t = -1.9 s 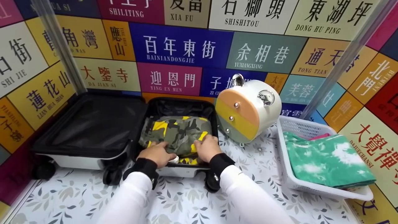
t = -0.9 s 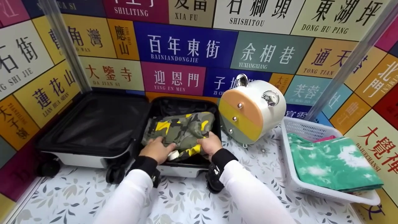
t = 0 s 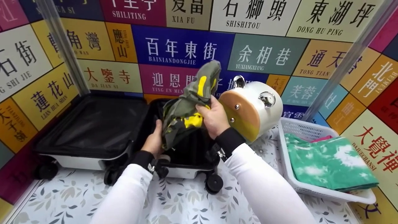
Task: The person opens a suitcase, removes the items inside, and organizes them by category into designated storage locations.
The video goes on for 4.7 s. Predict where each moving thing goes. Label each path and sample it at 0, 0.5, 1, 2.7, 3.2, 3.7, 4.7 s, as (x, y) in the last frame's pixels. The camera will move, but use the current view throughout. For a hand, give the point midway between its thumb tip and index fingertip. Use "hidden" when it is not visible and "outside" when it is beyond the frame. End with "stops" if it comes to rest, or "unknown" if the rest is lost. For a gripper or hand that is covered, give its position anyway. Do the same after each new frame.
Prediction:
camouflage garment with yellow patches: (190, 109) (184, 109) (203, 138) hidden (334, 161) (327, 132) (327, 132)
left hand: (169, 122) (176, 125) (177, 123) (218, 135) (169, 132) (165, 130) (168, 131)
right hand: (200, 97) (208, 109) (226, 120) unknown

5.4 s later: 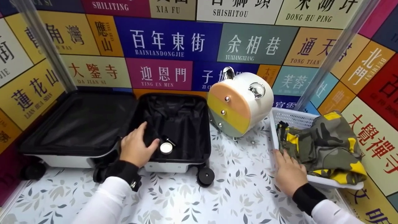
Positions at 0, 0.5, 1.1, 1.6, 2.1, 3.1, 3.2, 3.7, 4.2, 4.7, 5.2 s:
white plastic basket: (316, 154) (306, 130) stops
round white three-drawer organizer with silver ears: (241, 104) (241, 104) (235, 104) (238, 110) (244, 114) stops
orange drawer with silver knob: (228, 99) (228, 99) (228, 99) (228, 99) (228, 99) (243, 118) (244, 118) (249, 126) (251, 130) stops
small round white jar: (166, 148) (166, 148) (166, 148) (166, 148) (166, 148) (166, 148) (166, 148) (168, 150) (169, 152) (171, 154) (173, 138)
left hand: (156, 128) (156, 127) (156, 128) (156, 128) (157, 129) (160, 131) (161, 131) (175, 134) (180, 145) (175, 151) (179, 134)
right hand: (280, 154) (279, 135) (257, 83) (263, 89) (271, 90) (251, 116) (252, 117) (256, 129) (259, 136) stops

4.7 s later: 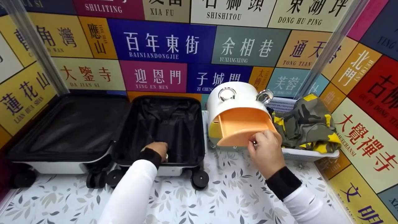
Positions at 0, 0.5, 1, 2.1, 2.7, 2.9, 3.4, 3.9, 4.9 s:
orange drawer with silver knob: (247, 131) (248, 131) (246, 133) (246, 133) (246, 133) (246, 133) (246, 133) (248, 133) (243, 122)
small round white jar: (166, 157) (168, 140) (208, 127) (242, 124) (242, 128) (242, 129) (239, 131) (239, 131) hidden
left hand: (170, 154) (174, 136) (214, 123) (181, 125) (163, 128) (162, 128) (158, 128) (154, 129) (154, 131)
right hand: (255, 138) (255, 139) (236, 123) (245, 121) (245, 125) (245, 125) (245, 121) (248, 145) (250, 127)

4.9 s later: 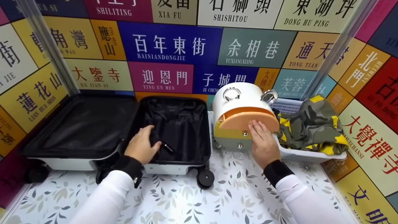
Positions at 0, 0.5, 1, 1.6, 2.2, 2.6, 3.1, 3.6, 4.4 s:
yellow drawer with silver knob: (241, 134) (241, 134) (243, 131) (244, 133) (248, 139) (248, 142) stops
black lipstick tube: (169, 147) (169, 147) (169, 147) (169, 147) (169, 147) (169, 147) hidden hidden (174, 136)
left hand: (161, 131) (161, 132) (162, 132) (165, 137) (175, 144) (177, 153) (181, 154) unknown
right hand: (256, 128) (251, 118) (246, 132) (247, 133) (250, 145) (250, 149) (252, 151) (253, 151) (242, 147)

